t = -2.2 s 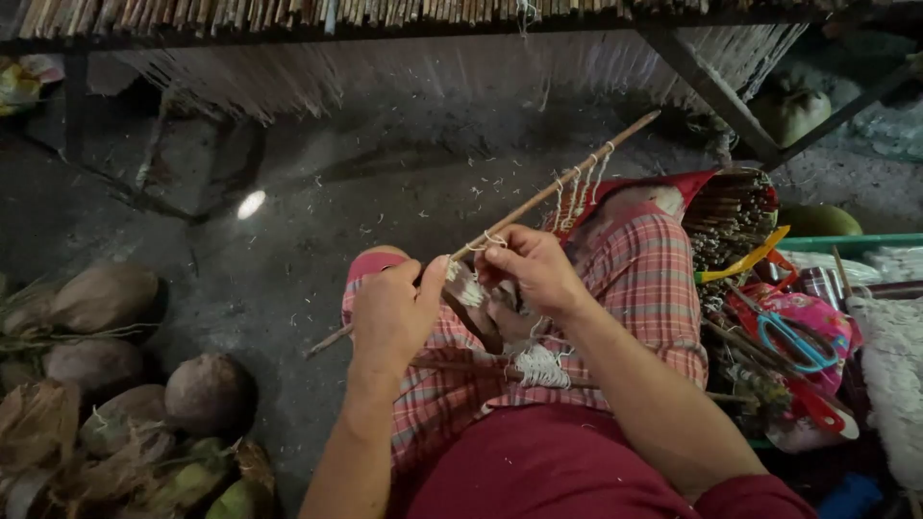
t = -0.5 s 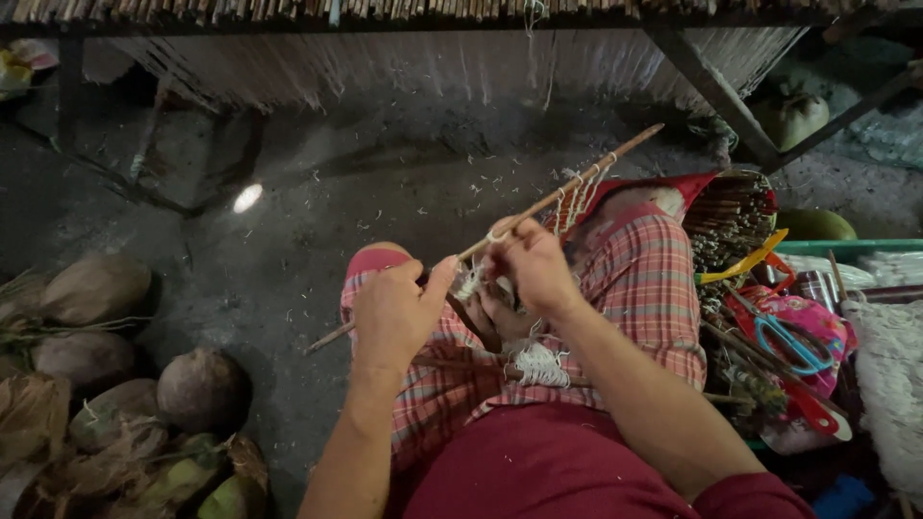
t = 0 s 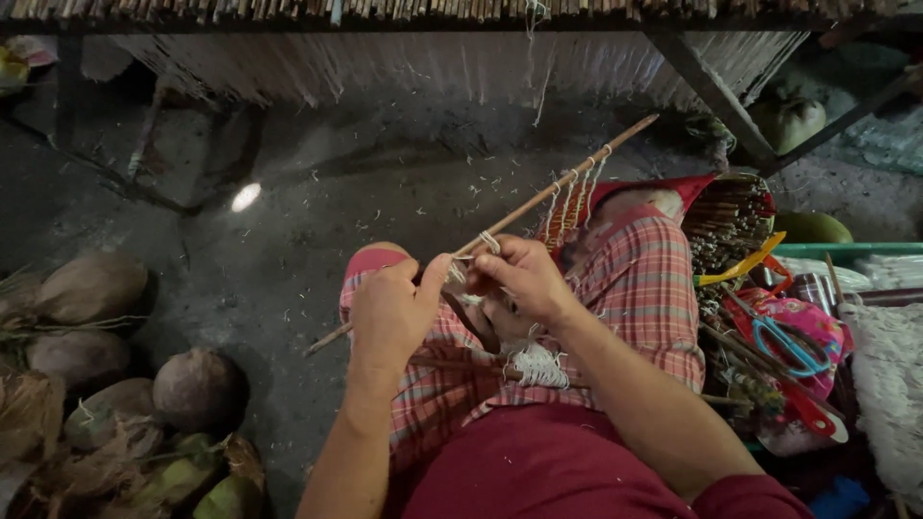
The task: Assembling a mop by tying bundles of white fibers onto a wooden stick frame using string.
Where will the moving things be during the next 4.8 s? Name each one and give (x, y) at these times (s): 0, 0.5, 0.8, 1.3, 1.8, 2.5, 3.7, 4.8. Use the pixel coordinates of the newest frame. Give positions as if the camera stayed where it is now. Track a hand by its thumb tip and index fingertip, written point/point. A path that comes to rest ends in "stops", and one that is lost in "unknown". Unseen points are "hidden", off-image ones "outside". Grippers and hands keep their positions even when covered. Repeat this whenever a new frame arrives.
wooden stick with hanging white strings: (487, 234) (472, 241) (469, 239) (491, 239) (493, 228) (450, 149) (525, 206) (529, 199)
bundle of looped white strings: (459, 280) (462, 276) (468, 279) (472, 283) (474, 273) (443, 232) (461, 261) (462, 259)
left hand: (448, 261)/(420, 301) (443, 268)/(414, 294) (448, 265)/(413, 292) (469, 267)/(426, 300) (461, 260)/(424, 277) (407, 184)/(373, 206) (387, 322)/(386, 283) (341, 264)/(308, 286)
right hand: (471, 260)/(471, 266) (503, 232)/(501, 247) (514, 221)/(511, 237) (527, 250)/(524, 261) (564, 220)/(558, 225) (537, 229)/(543, 245) (493, 215)/(496, 221) (500, 206)/(511, 227)

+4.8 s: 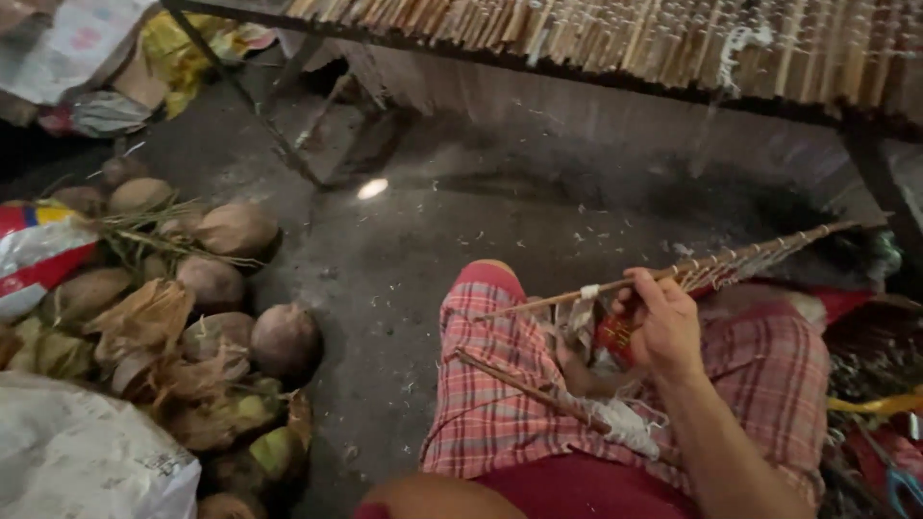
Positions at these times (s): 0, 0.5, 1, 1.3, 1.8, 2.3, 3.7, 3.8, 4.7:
wooden stick with hanging white strings: (671, 271) (686, 276) (698, 276) (716, 267) (734, 265) (725, 262) (711, 259) stops
bundle of looped white strings: (583, 308) (596, 314) (601, 323) (586, 310) (587, 322) stops
left hand: (507, 283)/(470, 293) (596, 302)/(554, 282) (597, 301)/(543, 307) (583, 303)/(538, 322) (596, 302)/(550, 329) (588, 307)/(541, 327) (592, 307)/(541, 327) (593, 307)/(538, 323) (590, 307)/(538, 334)
right hand: (637, 269)/(643, 292) (636, 273)/(642, 295) (661, 273)/(649, 276) (646, 282)/(646, 273) (597, 313)/(593, 301) (594, 317)/(590, 311) (614, 300)/(604, 306) (607, 304)/(599, 311) (623, 292)/(621, 310)

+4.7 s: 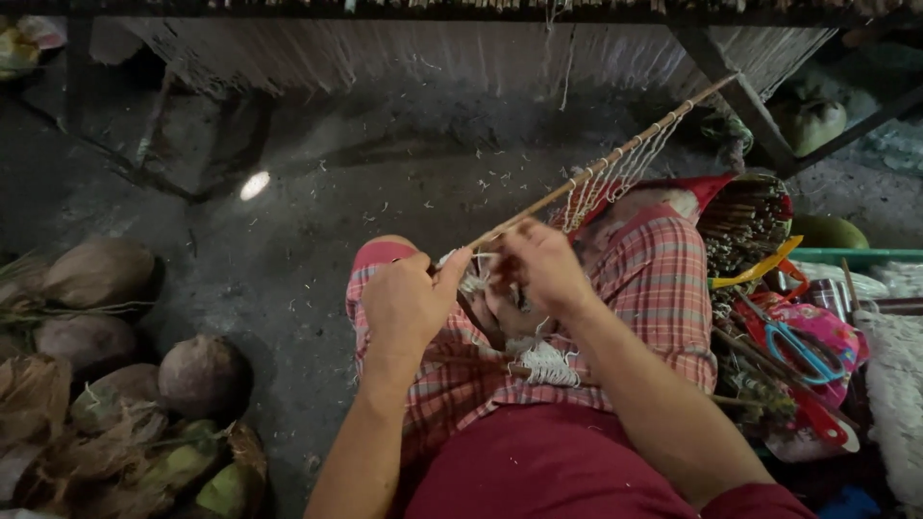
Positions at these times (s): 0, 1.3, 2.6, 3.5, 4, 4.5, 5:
wooden stick with hanging white strings: (571, 183) (573, 188) (571, 191) (573, 186) (578, 79) (608, 123) (617, 163)
bundle of looped white strings: (472, 278) (473, 276) (464, 279) (466, 272) (461, 228) (461, 249) (474, 267)
left hand: (469, 255)/(431, 296) (464, 259)/(433, 286) (463, 253)/(427, 281) (459, 251)/(419, 272) (445, 163)/(401, 196) (468, 201)/(425, 233) (471, 237)/(444, 272)
right hand: (499, 231)/(502, 249) (491, 246)/(494, 262) (517, 236)/(523, 239) (574, 217)/(568, 222) (561, 216)/(564, 231) (549, 213)/(557, 186) (500, 252)/(509, 224)

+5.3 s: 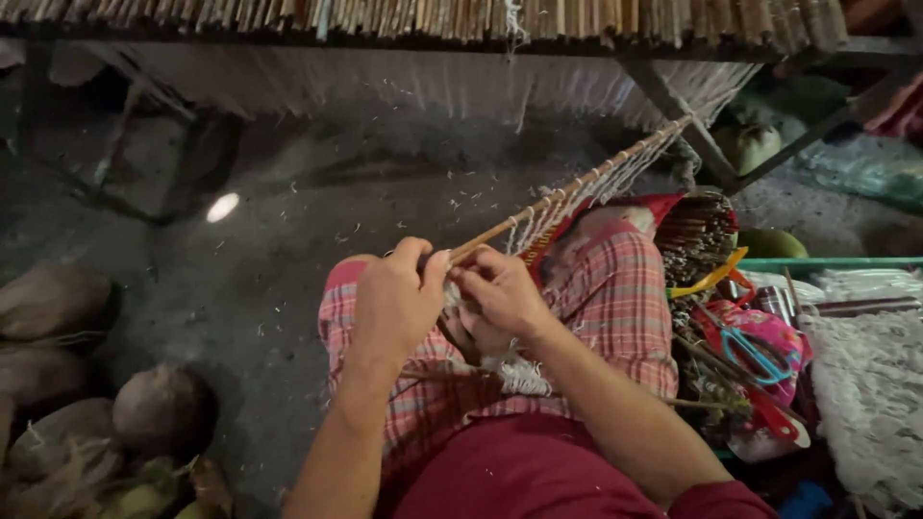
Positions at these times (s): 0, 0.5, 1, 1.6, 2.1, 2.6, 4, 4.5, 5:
wooden stick with hanging white strings: (565, 190) (565, 190) (567, 189) (567, 179) (560, 180) (565, 153) (586, 154) (693, 118) (768, 112)
bundle of looped white strings: (451, 293) (451, 289) (448, 300) (448, 288) (450, 284) (431, 293) hidden (517, 275) (567, 271)
left hand: (448, 257)/(433, 252) (438, 258)/(430, 254) (441, 256)/(432, 256) (446, 256)/(424, 257) (444, 259)/(419, 259) (434, 240)/(409, 237) (437, 245)/(436, 201) (514, 262)/(528, 237) (592, 262)/(617, 230)
right hand: (451, 273)/(456, 278) (477, 253)/(475, 262) (440, 293)/(453, 296) (469, 261)/(466, 265) (491, 239)/(488, 249) (482, 288)/(487, 291) (462, 243)/(456, 262) (550, 213)/(548, 254) (636, 207)/(630, 239)

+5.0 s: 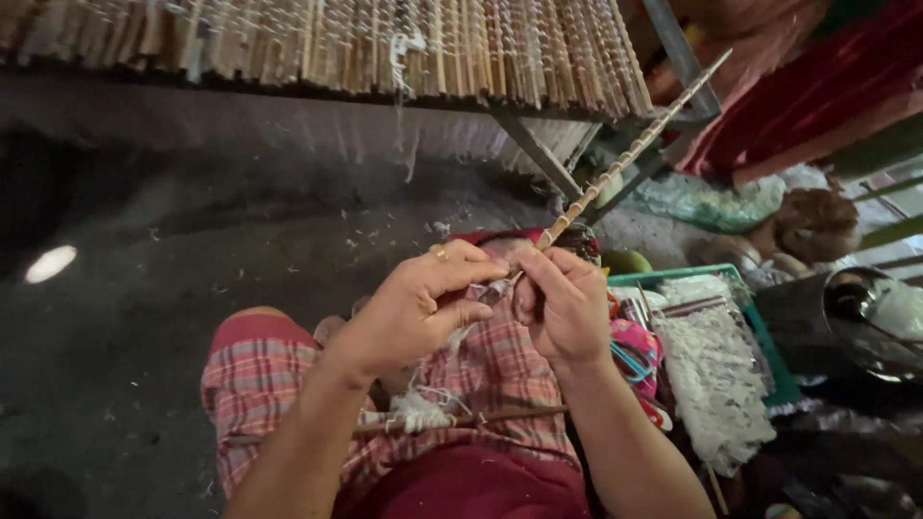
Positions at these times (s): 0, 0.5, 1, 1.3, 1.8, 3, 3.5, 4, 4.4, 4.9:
wooden stick with hanging white strings: (613, 173) (709, 83) outside outside outside (635, 40) (620, 35) hidden hidden hidden
bundle of looped white strings: (473, 314) (476, 287) (370, 277) (337, 274) hidden hidden hidden hidden hidden hidden
left hand: (494, 304)/(512, 273) (467, 254)/(468, 252) (354, 300)/(354, 308) (363, 309)/(365, 322) (367, 319)/(365, 320) unknown
right hand: (525, 249)/(523, 278) (632, 172)/(618, 192) outside/(815, 14) outside outside (647, 92)/(652, 107) (626, 99)/(628, 103) (638, 75)/(638, 80) (584, 238)/(580, 238) (578, 227)/(578, 226)

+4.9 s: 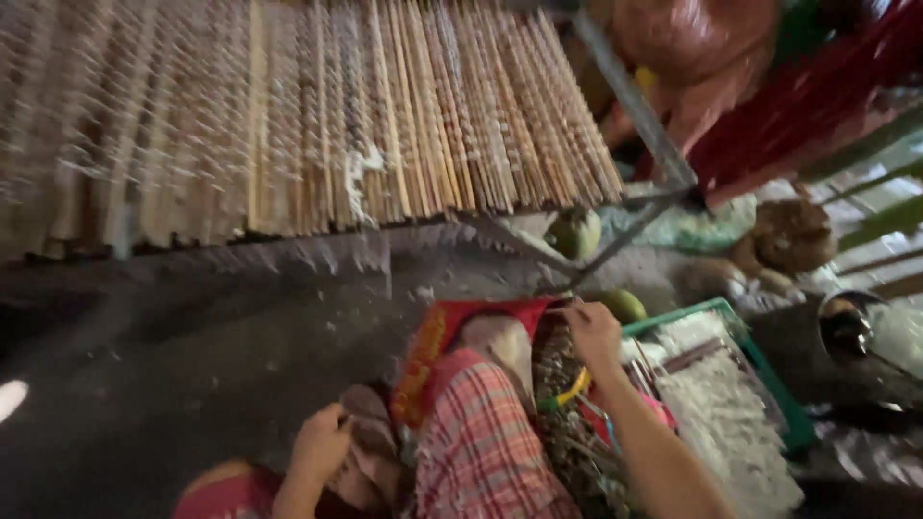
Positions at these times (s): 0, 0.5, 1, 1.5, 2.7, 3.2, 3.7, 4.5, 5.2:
bundle of looped white strings: hidden (327, 448) outside outside outside outside outside outside outside
bare pale stick with dark marks: hidden (851, 361) (589, 416) (547, 501) outside outside outside outside outside
left hand: (350, 426)/(350, 429) (308, 434)/(306, 459) outside outside outside outside outside outside outside
right hand: (571, 312)/(571, 309) outside (604, 417)/(567, 404) outside/(541, 502) outside outside outside outside outside

